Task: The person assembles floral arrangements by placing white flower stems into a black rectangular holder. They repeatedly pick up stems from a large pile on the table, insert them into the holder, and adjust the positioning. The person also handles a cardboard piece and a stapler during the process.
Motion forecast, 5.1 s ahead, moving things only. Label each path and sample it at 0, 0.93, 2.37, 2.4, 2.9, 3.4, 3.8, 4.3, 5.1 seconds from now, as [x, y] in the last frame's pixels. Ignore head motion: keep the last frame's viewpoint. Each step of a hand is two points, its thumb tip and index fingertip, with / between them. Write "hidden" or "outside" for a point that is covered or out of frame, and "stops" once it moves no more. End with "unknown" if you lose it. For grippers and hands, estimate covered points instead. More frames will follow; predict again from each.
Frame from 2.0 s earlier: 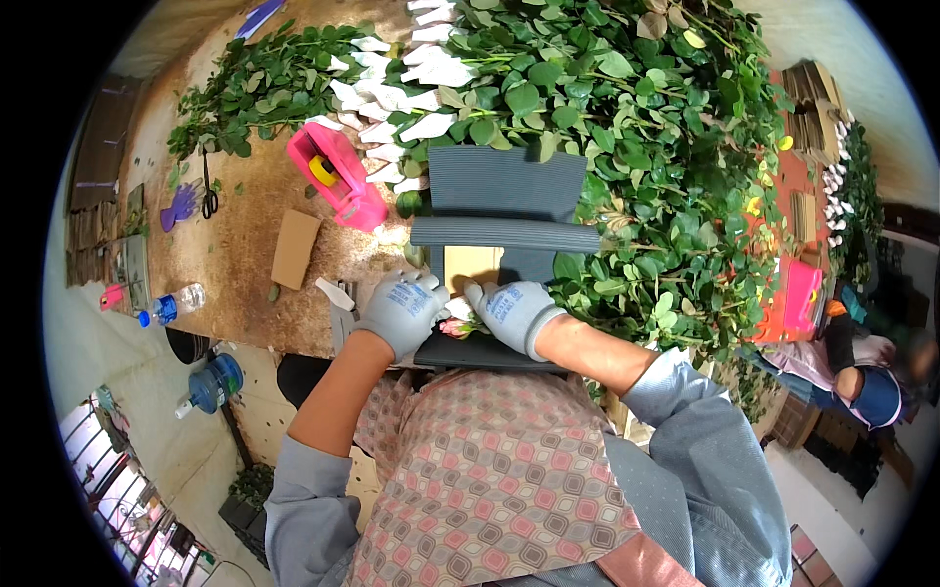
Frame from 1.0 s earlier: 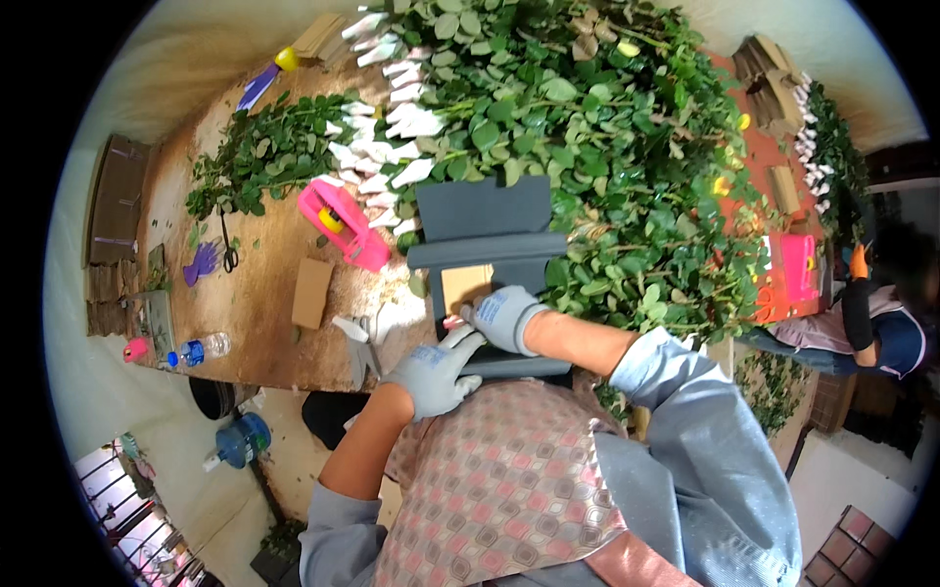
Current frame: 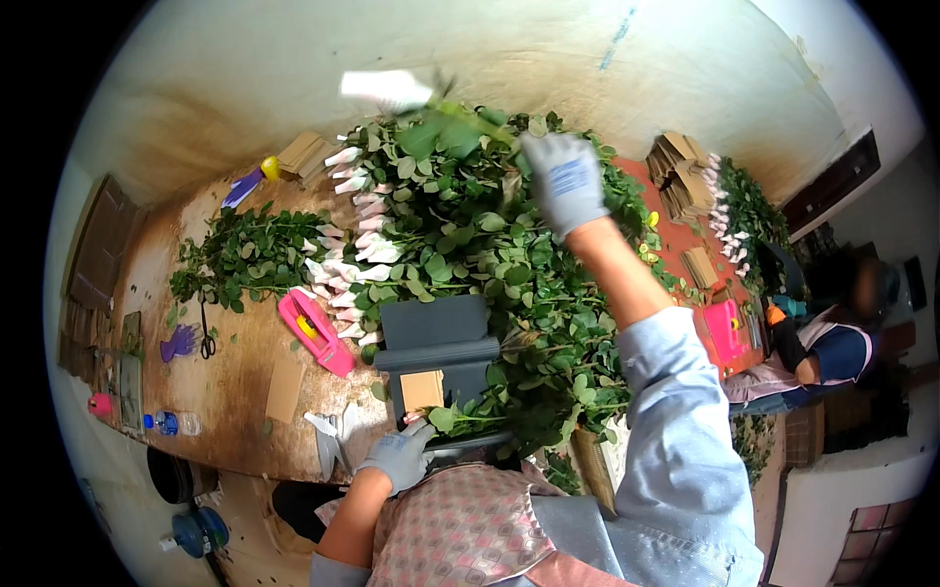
long-stemmed rose: [492, 132] [487, 396] [417, 404] [416, 405] [412, 408] [410, 405] [464, 401] stops
long-stemmed rose: hidden hidden hidden hidden hidden hidden [428, 244] [458, 229] [497, 152]
left hand: [428, 457]/[427, 433] [430, 461]/[429, 433] [381, 418]/[383, 412] [375, 417]/[376, 411] [432, 471]/[424, 428] [431, 461]/[425, 420] [430, 463]/[422, 423] [429, 463]/[423, 423] [435, 456]/[426, 418]
right hand: [535, 170]/[525, 153] [538, 385]/[537, 377] [426, 397]/[418, 386] [426, 397]/[418, 387] [421, 410]/[422, 402] [426, 407]/[419, 399] [431, 240]/[427, 225] [491, 218]/[487, 206] [512, 178]/[516, 151]

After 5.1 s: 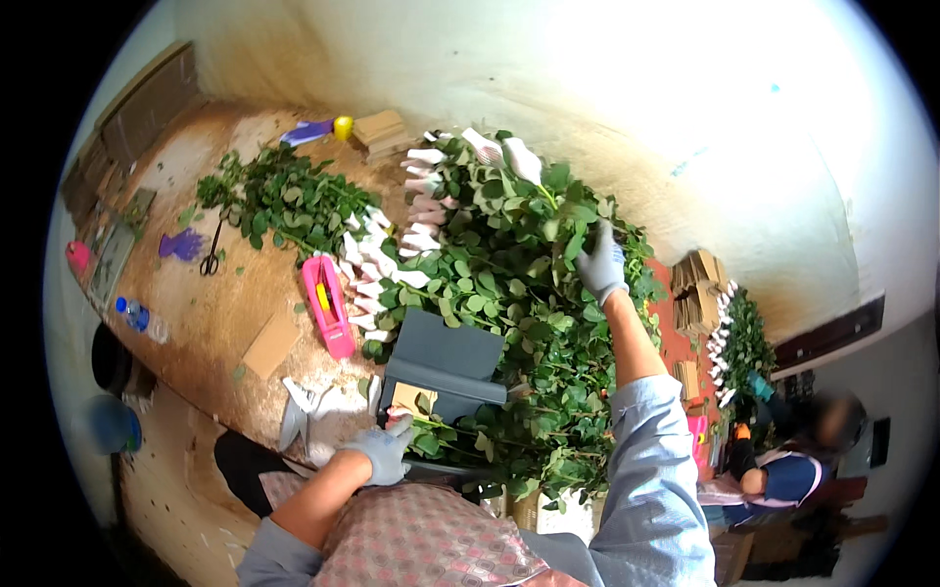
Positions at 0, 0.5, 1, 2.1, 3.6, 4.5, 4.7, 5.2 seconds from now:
long-stemmed rose: [573, 217] [580, 208] [621, 204] [425, 398] [403, 396] [429, 406] stops
long-stemmed rose: hidden hidden hidden hidden hidden hidden [504, 270] [489, 350]
left hand: [408, 467]/[410, 428] [411, 470]/[413, 430] [412, 467]/[414, 429] [401, 472]/[406, 432] [388, 435]/[400, 416] stops
right hand: [576, 245]/[589, 223] [584, 251]/[598, 219] [624, 247]/[633, 224] [444, 415]/[442, 398] [419, 405]/[413, 390] [452, 282]/[456, 266] [514, 271]/[518, 264] [552, 354]/[542, 333]

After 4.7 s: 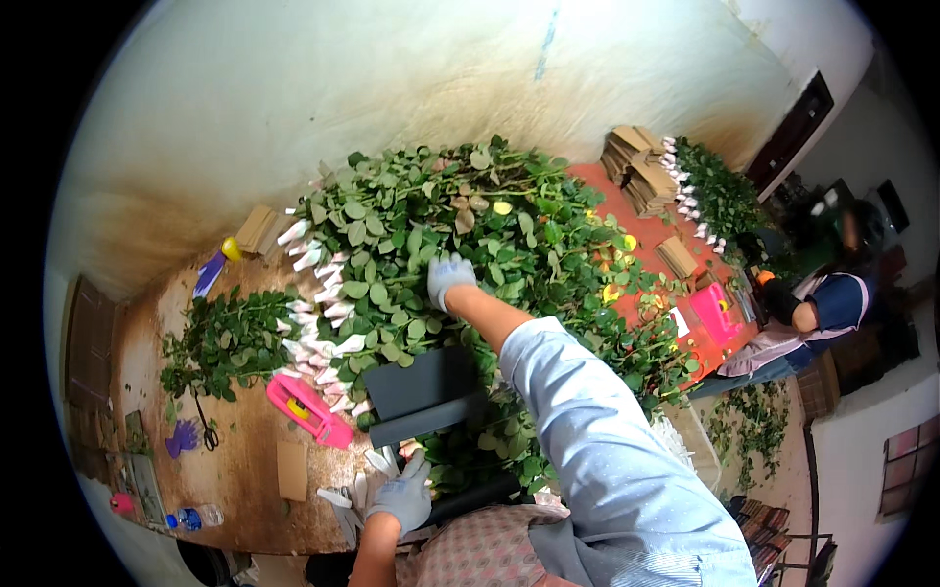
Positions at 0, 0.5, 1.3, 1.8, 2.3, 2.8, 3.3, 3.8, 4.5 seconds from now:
black corrugated wrapping sheet: [426, 417] [426, 417] [426, 417] [426, 417] [426, 417] [426, 417] [426, 417] [427, 405] [426, 462]
long-stemmed rose: [429, 279] [439, 377] [424, 433] [418, 438] [414, 439] [413, 438] [416, 439] [425, 432] [425, 432]
left hand: [427, 491]/[429, 465] [427, 489]/[425, 469] [432, 491]/[434, 463] [394, 453]/[390, 440] [371, 461]/[367, 451] [431, 482]/[430, 467] [435, 488]/[439, 471] [387, 490]/[384, 472] [388, 471]/[380, 440]
right hand: [436, 276]/[437, 267] [494, 348]/[472, 335] [461, 439]/[455, 428] [436, 435]/[428, 424] [439, 436]/[427, 426] [433, 441]/[432, 433] [433, 444]/[433, 437] [433, 360]/[430, 340] [552, 494]/[518, 468]

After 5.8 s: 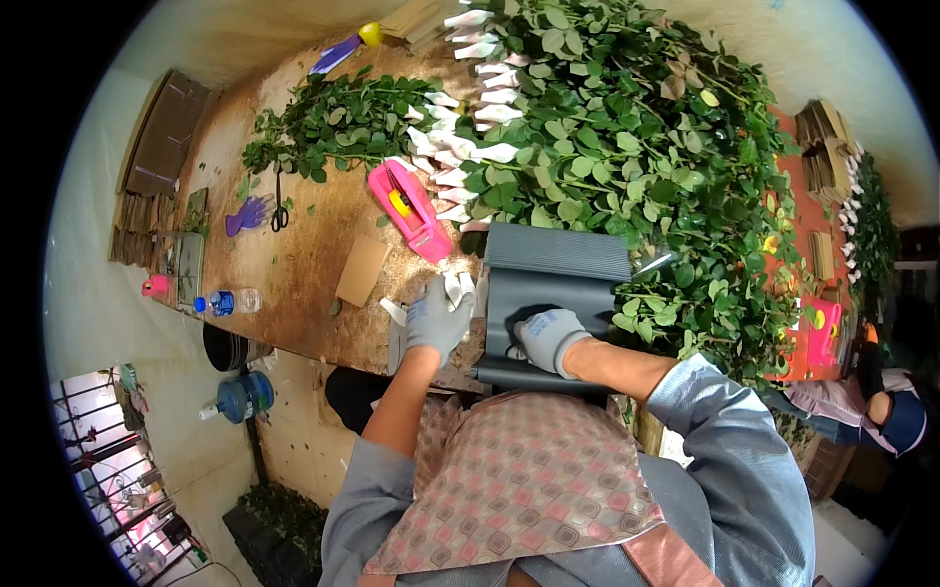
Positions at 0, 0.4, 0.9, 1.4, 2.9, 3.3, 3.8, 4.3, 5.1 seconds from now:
brown cardboard piece: [361, 270] [361, 270] [361, 270] [361, 270] [361, 270] [361, 270] [309, 268] [516, 310] [522, 305]
bunch of white bud sleeves: [455, 285] [468, 290] [456, 301] [403, 311] [313, 357] hidden hidden hidden hidden
left hand: [476, 306]/[452, 286] [480, 298]/[462, 276] [460, 312]/[459, 300] [420, 318]/[396, 305] [332, 364]/[318, 367] [368, 309]/[332, 284] [338, 289]/[308, 280] [504, 321]/[504, 317] [519, 373]/[519, 357]
right hand: [516, 351]/[528, 342] [516, 351]/[528, 343] [512, 349]/[527, 337] [518, 346]/[532, 335] [519, 352]/[538, 340] [521, 355]/[539, 343] [519, 349]/[535, 338] [530, 344]/[536, 335] [531, 317]/[541, 310]

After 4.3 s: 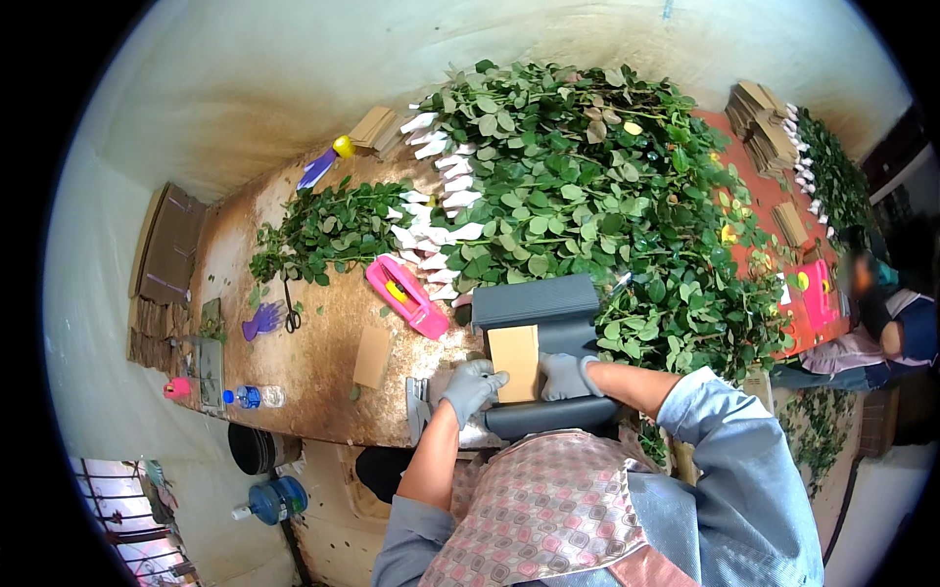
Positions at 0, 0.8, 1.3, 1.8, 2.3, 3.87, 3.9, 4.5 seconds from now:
black corrugated wrapping sheet: [551, 335] [547, 328] [549, 312] [553, 367] [550, 331] [553, 330] [552, 332] [553, 340]
long-stemmed rose: hidden hidden hidden [532, 230] [546, 233] [516, 376] [514, 380] [521, 398]
left hand: [507, 376]/[506, 373] [528, 416]/[526, 403] [522, 417]/[528, 406] [518, 418]/[523, 407] [522, 415]/[523, 404] [530, 418]/[528, 402] [527, 418]/[527, 404] [481, 403]/[477, 405]
right hand: [534, 390]/[539, 383] [530, 367]/[538, 360] [525, 362]/[512, 341] [505, 309]/[496, 289] [561, 235]/[561, 229] [533, 380]/[525, 370] [534, 383]/[525, 374] [538, 392]/[527, 387]

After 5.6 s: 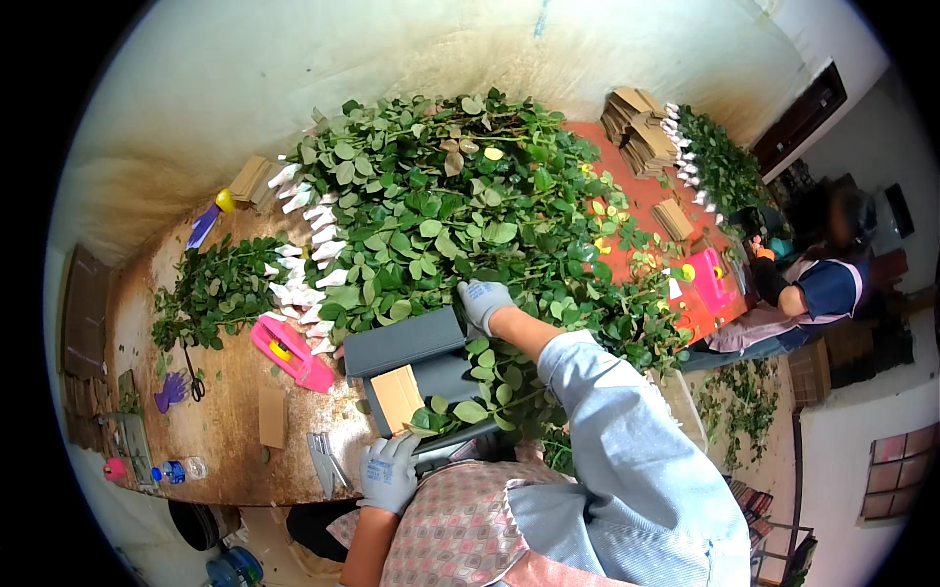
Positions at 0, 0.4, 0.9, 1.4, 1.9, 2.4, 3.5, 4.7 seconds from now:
black corrugated wrapping sheet: [429, 373] [429, 371] [421, 353] stops
long-stemmed rose: [452, 288] [454, 256] [485, 339] [413, 402] [408, 421] [411, 423] [409, 423] [460, 401]
left hand: [411, 459]/[416, 439] [415, 457]/[420, 439] [417, 459]/[421, 438] [419, 463]/[421, 438] [389, 434]/[384, 422] [356, 450]/[344, 439] [417, 459]/[376, 416] [415, 462]/[415, 438]
right hand: [468, 300]/[467, 291] [476, 236]/[471, 228] [554, 321]/[554, 310] [435, 404]/[417, 386] [422, 418]/[416, 407] [425, 418]/[420, 408] [423, 418]/[416, 413] [425, 290]/[423, 288]

